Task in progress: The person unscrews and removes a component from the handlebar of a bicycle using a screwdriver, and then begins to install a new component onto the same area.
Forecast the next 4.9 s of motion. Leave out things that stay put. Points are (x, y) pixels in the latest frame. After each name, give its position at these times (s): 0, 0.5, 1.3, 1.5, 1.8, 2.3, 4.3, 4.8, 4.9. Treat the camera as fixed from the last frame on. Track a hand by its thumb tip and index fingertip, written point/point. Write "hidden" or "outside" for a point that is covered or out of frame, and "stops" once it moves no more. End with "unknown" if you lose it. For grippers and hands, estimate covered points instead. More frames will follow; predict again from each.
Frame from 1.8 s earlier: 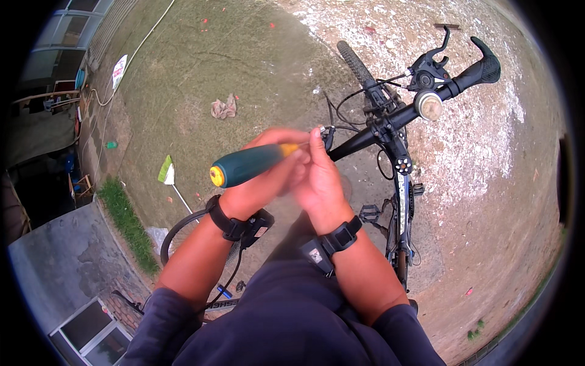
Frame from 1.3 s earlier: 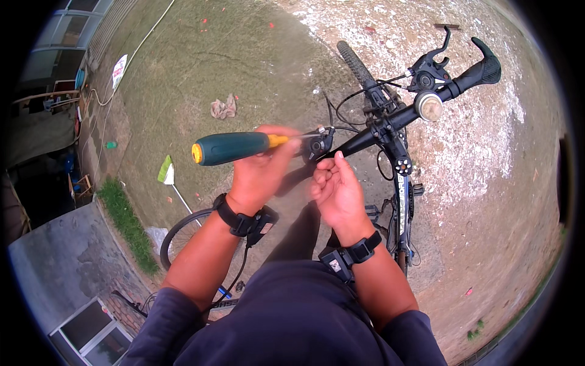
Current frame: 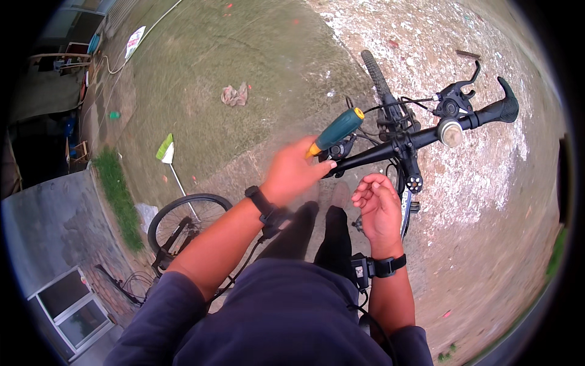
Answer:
green and yellow screwdriver: (327, 137) (339, 140) (330, 132) (330, 131) (330, 131) (330, 132) (341, 139) stops
left hand: (331, 165)/(321, 141) (336, 166)/(327, 132) (329, 154)/(330, 144) (329, 153)/(331, 144) (330, 154)/(332, 141) (329, 155)/(332, 139) (343, 162)/(333, 139) stops

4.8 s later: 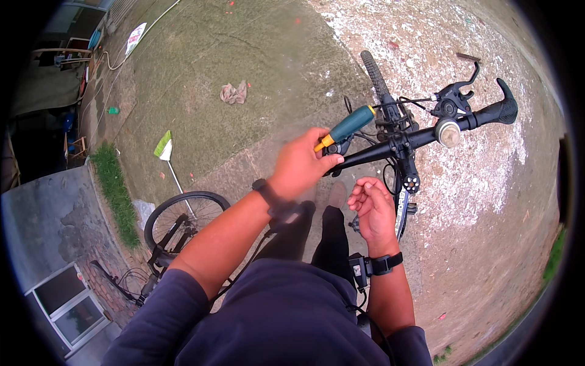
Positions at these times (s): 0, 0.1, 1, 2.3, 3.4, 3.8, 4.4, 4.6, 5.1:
green and yellow screwdriver: (336, 135) (336, 135) (323, 121) (198, 171) (330, 157) (307, 158) (275, 173) (297, 202) (357, 222)
small black shifter cover: (335, 145) (335, 145) (335, 145) (335, 145) (338, 138) (271, 147) (274, 158) stops
left hand: (341, 159)/(328, 136) (341, 159)/(327, 135) (316, 135)/(318, 135) (213, 179)/(210, 153) (333, 164)/(334, 141) (313, 165)/(308, 152) (289, 183)/(285, 172) (306, 213)/(302, 197) (334, 199)/(320, 158)
right hand: (369, 184)/(360, 181) (369, 184)/(359, 181) (364, 180)/(352, 173) (343, 188)/(331, 186) (361, 199)/(349, 195) (352, 200)/(341, 196) (351, 199)/(341, 194) (340, 203)/(333, 194) (382, 204)/(370, 206)

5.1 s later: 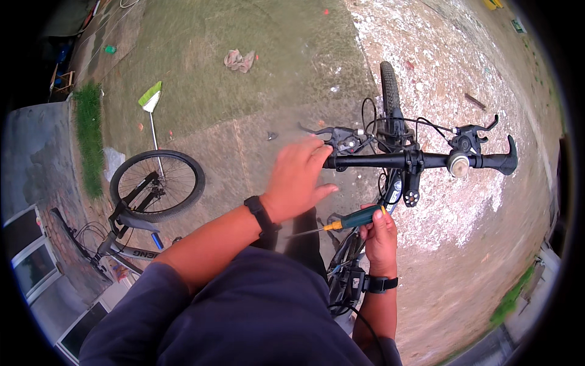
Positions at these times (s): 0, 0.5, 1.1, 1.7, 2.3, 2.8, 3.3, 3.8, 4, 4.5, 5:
left hand: (332, 194)/(331, 150) (339, 171)/(334, 125) (328, 163)/(332, 127) (334, 163)/(333, 125) (334, 164)/(331, 123) (326, 163)/(325, 122) (319, 159)/(324, 122) (323, 162)/(324, 120) (322, 159)/(324, 120) (320, 157)/(326, 122) (328, 163)/(326, 119)
right hand: (377, 210)/(363, 208) (383, 219)/(368, 217) (381, 216)/(366, 215) (376, 213)/(362, 212) (373, 211)/(359, 210) (367, 210)/(355, 209) stops

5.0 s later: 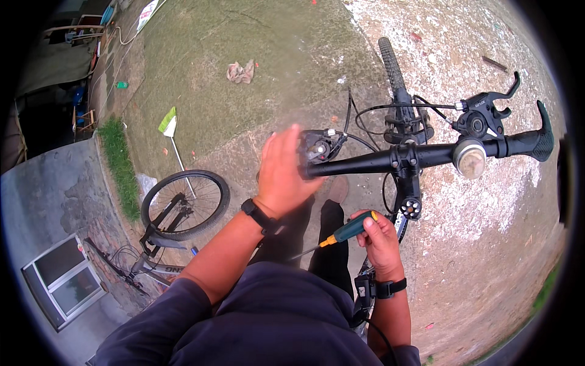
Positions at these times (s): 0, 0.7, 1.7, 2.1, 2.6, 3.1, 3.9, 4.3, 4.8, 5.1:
left hand: (318, 171)/(297, 125) (311, 164)/(295, 125) (332, 187)/(302, 153) (332, 189)/(304, 162) (331, 186)/(302, 151) (331, 185)/(302, 148) (328, 181)/(304, 149) (330, 186)/(308, 143) (332, 189)/(308, 143) (327, 185)/(303, 146)

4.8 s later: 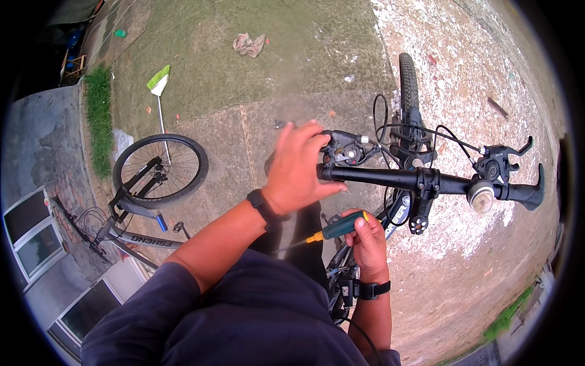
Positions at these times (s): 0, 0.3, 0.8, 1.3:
left hand: (337, 187)/(328, 137) (334, 182)/(324, 139) (312, 153)/(319, 135) (324, 168)/(319, 134)

